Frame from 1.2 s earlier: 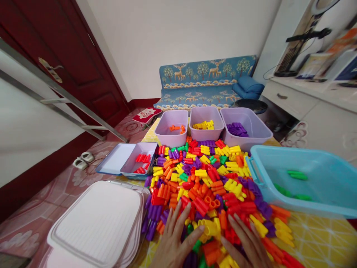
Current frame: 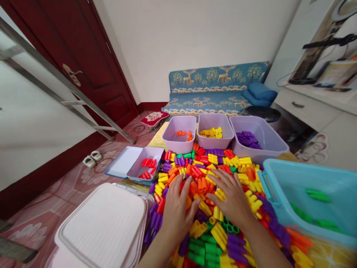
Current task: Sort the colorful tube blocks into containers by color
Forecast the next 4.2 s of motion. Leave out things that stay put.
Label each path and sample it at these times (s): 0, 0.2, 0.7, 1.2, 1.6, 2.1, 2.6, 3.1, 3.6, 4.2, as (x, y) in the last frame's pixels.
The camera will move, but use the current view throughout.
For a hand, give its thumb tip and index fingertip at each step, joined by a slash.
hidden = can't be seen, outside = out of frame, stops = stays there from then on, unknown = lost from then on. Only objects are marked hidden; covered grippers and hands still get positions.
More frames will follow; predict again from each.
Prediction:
red tube block: (197, 171) (197, 170) (157, 159) (153, 164) (153, 164) (153, 164) (153, 164) hidden hidden hidden
orange tube block: hidden hidden (201, 182) (201, 182) (200, 172) (193, 148) (187, 137) (187, 137) (187, 137) hidden
left hand: (193, 199)/(192, 178) (194, 184)/(204, 167) (158, 157)/(163, 157) (193, 179)/(196, 168) (202, 172)/(202, 163) (191, 145)/(191, 142) (194, 159)/(197, 149) (194, 183)/(201, 165) (199, 181)/(206, 169) (213, 187)/(212, 175)

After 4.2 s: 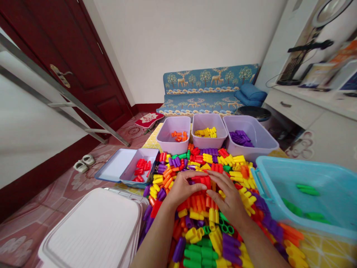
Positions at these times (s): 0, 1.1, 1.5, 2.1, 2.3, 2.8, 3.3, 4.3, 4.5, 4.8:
red tube block: (201, 181) (203, 181) (150, 156) (149, 165) hidden hidden hidden hidden hidden hidden
left hand: (207, 186)/(207, 175) (207, 185)/(209, 178) (155, 157)/(153, 155) (156, 160)/(150, 152) (185, 168)/(188, 160) (191, 180)/(200, 174) (192, 169)/(192, 180) (190, 169)/(191, 176) stops
right hand: (208, 190)/(207, 177) (211, 187)/(209, 180) (212, 186)/(209, 180) (212, 186)/(209, 180) (214, 184)/(212, 175) (206, 188)/(206, 178) (212, 185)/(211, 178) (209, 176)/(210, 165) (209, 166)/(209, 162) (214, 163)/(211, 156)

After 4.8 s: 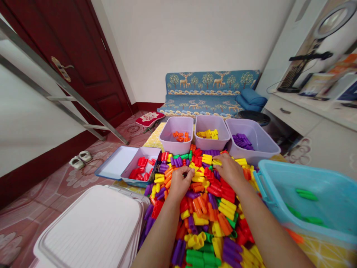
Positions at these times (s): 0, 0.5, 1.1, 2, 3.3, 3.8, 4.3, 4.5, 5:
yellow tube block: (218, 161) (217, 141) (212, 135) hidden hidden hidden hidden hidden hidden
red tube block: hidden hidden hidden (194, 168) (212, 164) hidden hidden hidden hidden
red tube block: hidden hidden (225, 155) (225, 155) (225, 155) (224, 155) (207, 172) (203, 171) (215, 134)
left hand: (194, 170)/(194, 176) (194, 170)/(194, 176) (191, 169)/(192, 171) (194, 175)/(196, 163) (196, 177)/(199, 167) (194, 180)/(200, 173) (197, 179)/(200, 169) (199, 179)/(200, 166) (198, 179)/(201, 172)
right hand: (217, 165)/(213, 158) (222, 146)/(217, 142) (205, 166)/(201, 154) (196, 171)/(193, 167) (213, 166)/(211, 160) (223, 162)/(223, 150) (209, 168)/(205, 165) (206, 172)/(203, 165) (220, 149)/(221, 137)

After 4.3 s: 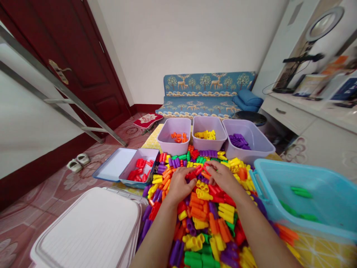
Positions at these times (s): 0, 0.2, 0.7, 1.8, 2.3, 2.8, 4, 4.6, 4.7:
red tube block: (191, 175) (190, 176) (191, 177) (184, 171) hidden hidden hidden hidden hidden
red tube block: (204, 171) (199, 170) (210, 134) hidden hidden hidden hidden hidden hidden
red tube block: hidden hidden hidden (200, 171) (202, 172) (216, 166) (204, 176) (152, 161) (148, 162)
left hand: (195, 179)/(197, 169) (196, 179)/(197, 166) (196, 179)/(198, 172) (190, 172)/(190, 163) (188, 167)/(188, 161) (194, 185)/(203, 176) (191, 169)/(195, 166) (151, 163)/(136, 159) (150, 163)/(133, 160)
right hand: (206, 168)/(202, 165) (203, 172)/(200, 164) (216, 149)/(217, 137) (207, 173)/(204, 171) (208, 172)/(207, 167) (222, 167)/(221, 162) (208, 177)/(207, 171) (209, 174)/(207, 168) (209, 174)/(207, 168)

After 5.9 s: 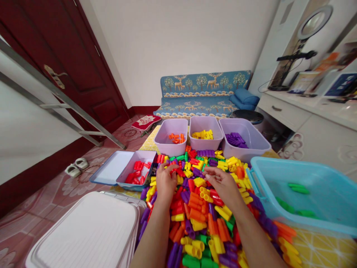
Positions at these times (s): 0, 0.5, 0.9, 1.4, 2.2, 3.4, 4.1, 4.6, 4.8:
red tube block: (172, 169) (137, 171) (137, 171) (137, 171) (137, 171) hidden hidden hidden hidden
yellow tube block: (205, 194) (205, 194) (205, 193) (201, 176) (205, 170) (199, 174) (200, 176) (201, 133) (201, 133)
left hand: (172, 171)/(177, 166) (172, 165)/(169, 159) (188, 190)/(195, 175) (199, 178)/(197, 168) (191, 171)/(192, 171) (196, 176)/(195, 166) (185, 171)/(189, 168) (187, 175)/(189, 169) (187, 175)/(189, 170)
right hand: (206, 175)/(203, 170) (211, 179)/(207, 172) (203, 203)/(197, 175) (199, 183)/(198, 172) (207, 173)/(206, 166) (200, 179)/(199, 169) (203, 178)/(203, 170) (211, 151)/(209, 144) (209, 157)/(205, 149)

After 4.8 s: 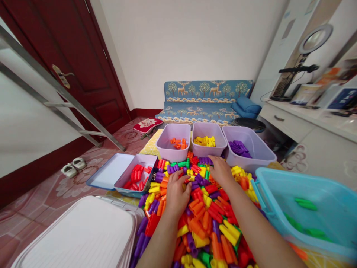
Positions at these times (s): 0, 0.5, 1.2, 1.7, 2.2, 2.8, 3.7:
purple tube block: (206, 161) (207, 164) (201, 172) (202, 181) (205, 188) hidden hidden
yellow tube block: hidden (191, 178) (190, 176) (189, 180) (192, 189) (190, 190) hidden
purple tube block: hidden hidden hidden hidden (176, 170) (177, 172) (198, 180)
left hand: (189, 183)/(191, 177) (189, 183)/(191, 178) (187, 179)/(190, 173) (198, 184)/(194, 171) (192, 180)/(198, 186) (182, 177)/(174, 163) (201, 179)/(202, 176)
right hand: (212, 165)/(208, 156) (211, 167)/(205, 161) (198, 174)/(196, 173) (202, 183)/(199, 179) (207, 187)/(205, 184) (215, 180)/(216, 170) (204, 187)/(203, 174)

